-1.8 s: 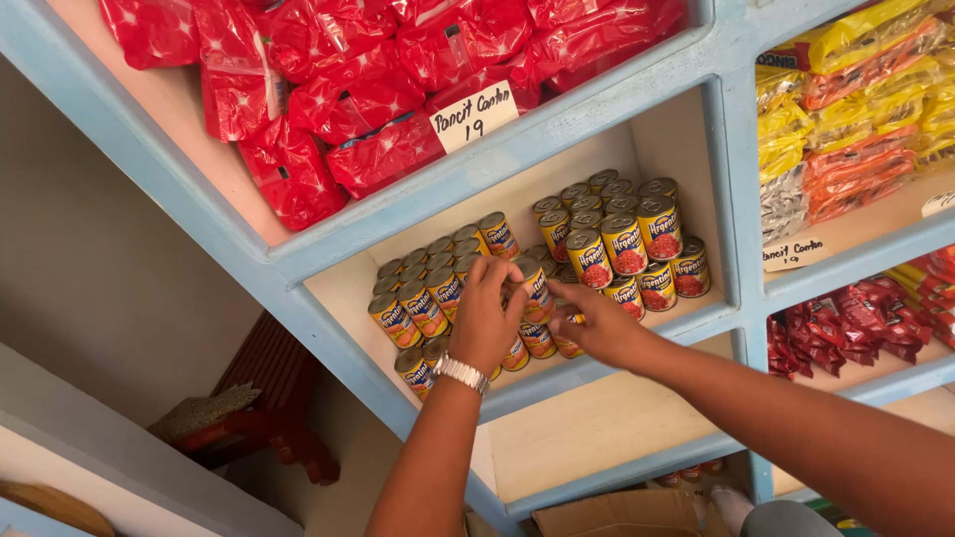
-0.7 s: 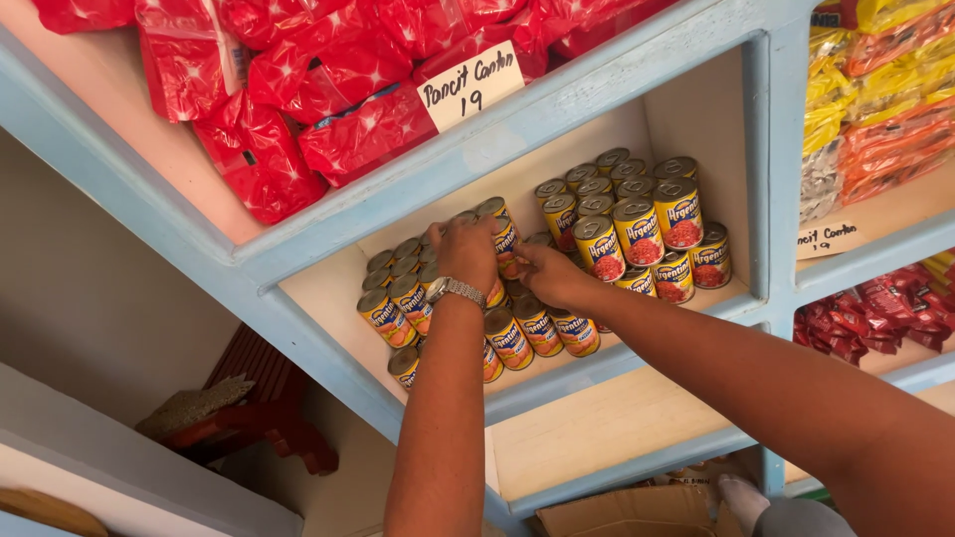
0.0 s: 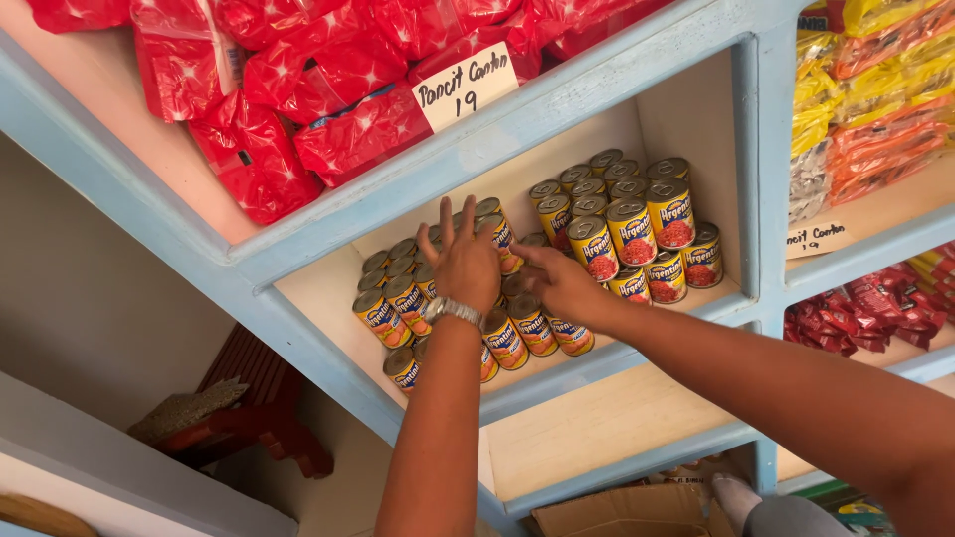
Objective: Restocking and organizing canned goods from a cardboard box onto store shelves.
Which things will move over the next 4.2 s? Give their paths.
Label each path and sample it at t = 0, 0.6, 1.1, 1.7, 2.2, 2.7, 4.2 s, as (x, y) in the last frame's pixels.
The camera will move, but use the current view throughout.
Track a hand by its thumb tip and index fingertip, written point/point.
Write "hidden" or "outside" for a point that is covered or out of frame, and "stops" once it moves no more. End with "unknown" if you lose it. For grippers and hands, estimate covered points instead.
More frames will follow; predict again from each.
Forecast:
left hand: (494, 248)/(493, 230) (584, 499)/(594, 482) outside outside outside/(628, 516) outside/(593, 504) (601, 530)/(589, 535)
right hand: (529, 284)/(512, 247) (659, 490)/(644, 466) (650, 502)/(636, 475) (652, 521)/(636, 487) (653, 521)/(638, 486) (652, 527)/(636, 491) outside/(625, 533)

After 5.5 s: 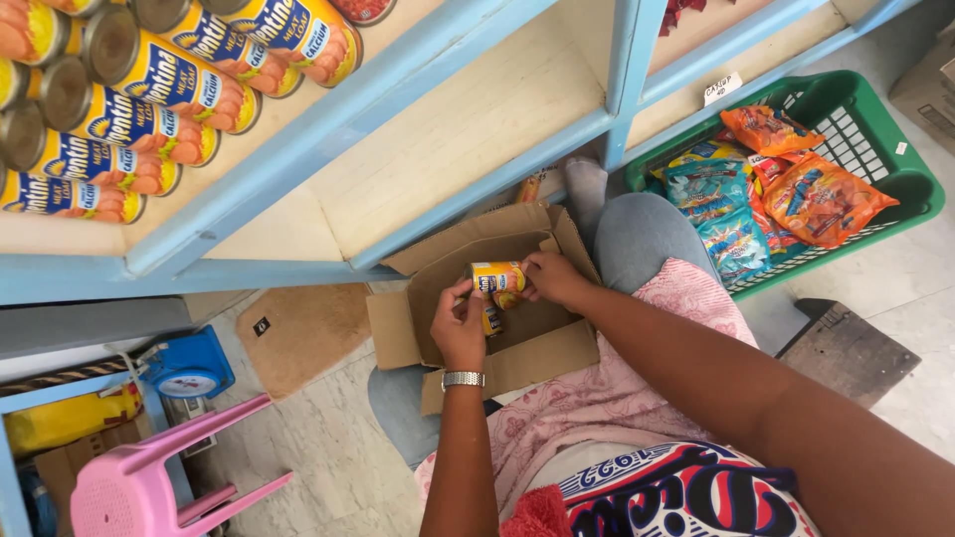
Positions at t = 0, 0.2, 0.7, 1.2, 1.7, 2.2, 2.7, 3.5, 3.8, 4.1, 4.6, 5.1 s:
yellow Argentina meat loaf can: (498, 277) (499, 276) (505, 286) (509, 293) (489, 259) (264, 91) outside outside outside outside stops
left hand: (477, 291)/(471, 281) (480, 292)/(473, 287) (485, 294)/(478, 279) (491, 298)/(479, 289) (472, 277)/(460, 266) (245, 115)/(204, 91) outside outside outside outside (431, 254)/(422, 239) (473, 308)/(474, 299)
right hand: (522, 266)/(518, 272) (523, 264)/(519, 261) (526, 274)/(517, 277) (535, 303)/(519, 285) (522, 272)/(515, 247) (383, 147)/(354, 79) (321, 45)/outside (302, 30)/outside (291, 40)/outside (315, 96)/(285, 27) (469, 245)/(434, 197) (532, 306)/(519, 281)

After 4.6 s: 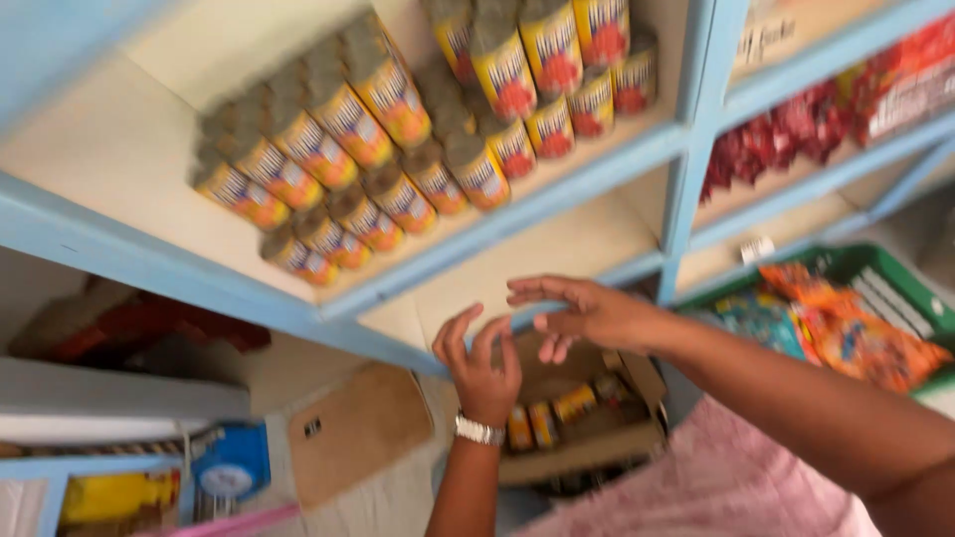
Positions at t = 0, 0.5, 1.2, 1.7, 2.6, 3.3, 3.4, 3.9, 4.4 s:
yellow Argentina meat loaf can: (518, 428) (518, 428) (510, 414) (509, 424) (543, 405) (548, 406) (546, 406) (551, 403) (551, 399)
left hand: (503, 330)/(501, 316) (516, 392)/(517, 384) (522, 417)/(508, 406) (530, 440)/(493, 414) (546, 422)/(512, 387) (522, 391)/(541, 409) (519, 390)/(535, 402) (536, 397)/(542, 398) (557, 407)/(536, 384)
right hand: (540, 322)/(511, 287) (569, 397)/(556, 374) (581, 456)/(568, 434) (585, 467)/(569, 439) (578, 430)/(566, 396) (567, 397)/(561, 377) (564, 397)/(564, 371) (557, 383)/(557, 371) (551, 380)/(550, 373)

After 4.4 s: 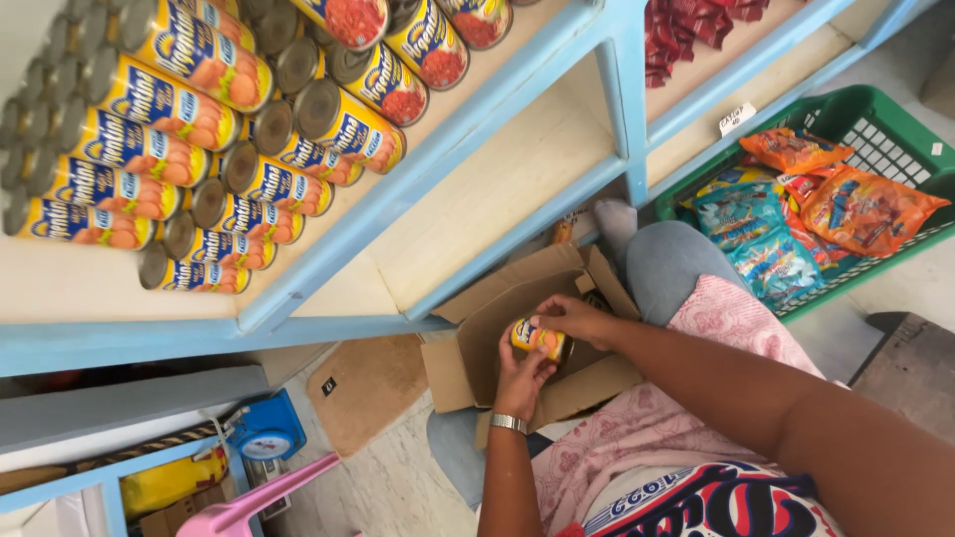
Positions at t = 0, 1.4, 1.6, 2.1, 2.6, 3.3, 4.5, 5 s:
yellow Argentina meat loaf can: (539, 340) (462, 249) (358, 183) (278, 44) (274, 11) outside outside outside
left hand: (543, 349)/(521, 326) (457, 279)/(441, 272) (353, 212)/(329, 204) (264, 54)/(235, 38) (256, 17)/outside outside outside outside
right hand: (536, 320)/(537, 311) (522, 258)/(511, 227) (451, 227)/(420, 170) (366, 112)/(335, 51) (333, 80)/(317, 37) (307, 68)/(295, 35) (276, 9)/(264, 24) outside/(264, 5)

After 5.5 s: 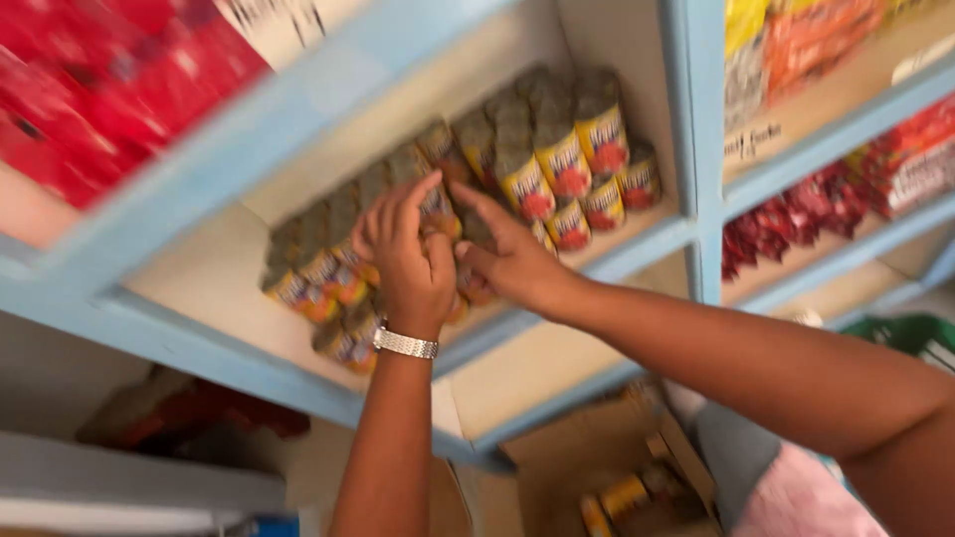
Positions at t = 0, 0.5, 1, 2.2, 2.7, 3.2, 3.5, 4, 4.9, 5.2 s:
yellow Argentina meat loaf can: (595, 518) (595, 518) (595, 518) (602, 504) (602, 514) (630, 501) (617, 489) (624, 488) (639, 516) outside
left hand: (431, 230)/(432, 174) (557, 444)/(563, 427) (556, 511)/(546, 494) outside/(566, 506) outside/(562, 524) outside/(570, 499) (553, 513)/(542, 499) (549, 508)/(542, 500) (553, 505)/(544, 498) (566, 505)/(555, 499)
right hand: (460, 248)/(460, 190) (594, 450)/(570, 425) (604, 514)/(585, 493) outside outside (592, 525)/(581, 496) (581, 503)/(579, 480) (587, 492)/(582, 490) (599, 514)/(594, 493) (605, 527)/(598, 493)

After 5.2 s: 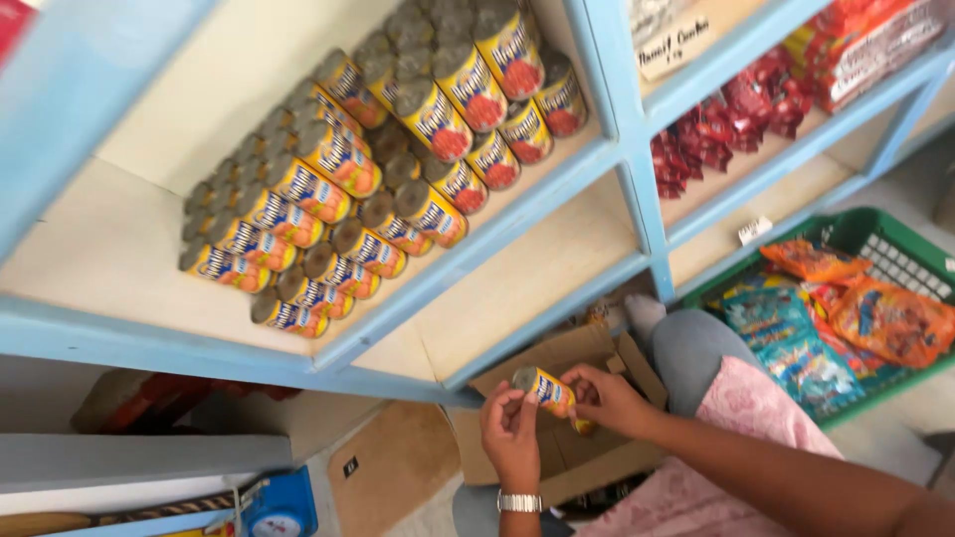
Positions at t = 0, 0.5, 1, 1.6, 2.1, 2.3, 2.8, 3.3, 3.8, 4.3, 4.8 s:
yellow Argentina meat loaf can: (545, 392) (518, 335) (407, 192) (376, 138) (378, 140) (377, 134) (373, 127) stops
left hand: (529, 396)/(519, 393) (504, 353)/(495, 350) (387, 198)/(373, 189) (365, 138)/(338, 120) (362, 136)/(344, 125) (365, 126)/(348, 120) (363, 124)/(346, 114) (353, 120)/(338, 109) (340, 107)/(345, 109) (349, 111)/(346, 106) (360, 138)/(341, 106)
right hand: (571, 411)/(563, 384) (548, 362)/(543, 333) (462, 252)/(440, 207) (418, 226)/(395, 175) (424, 223)/(399, 168) (413, 231)/(398, 166) (396, 239)/(398, 165) (397, 246)/(390, 158) (395, 246)/(394, 159) (396, 249)/(395, 160) (401, 251)/(392, 160)

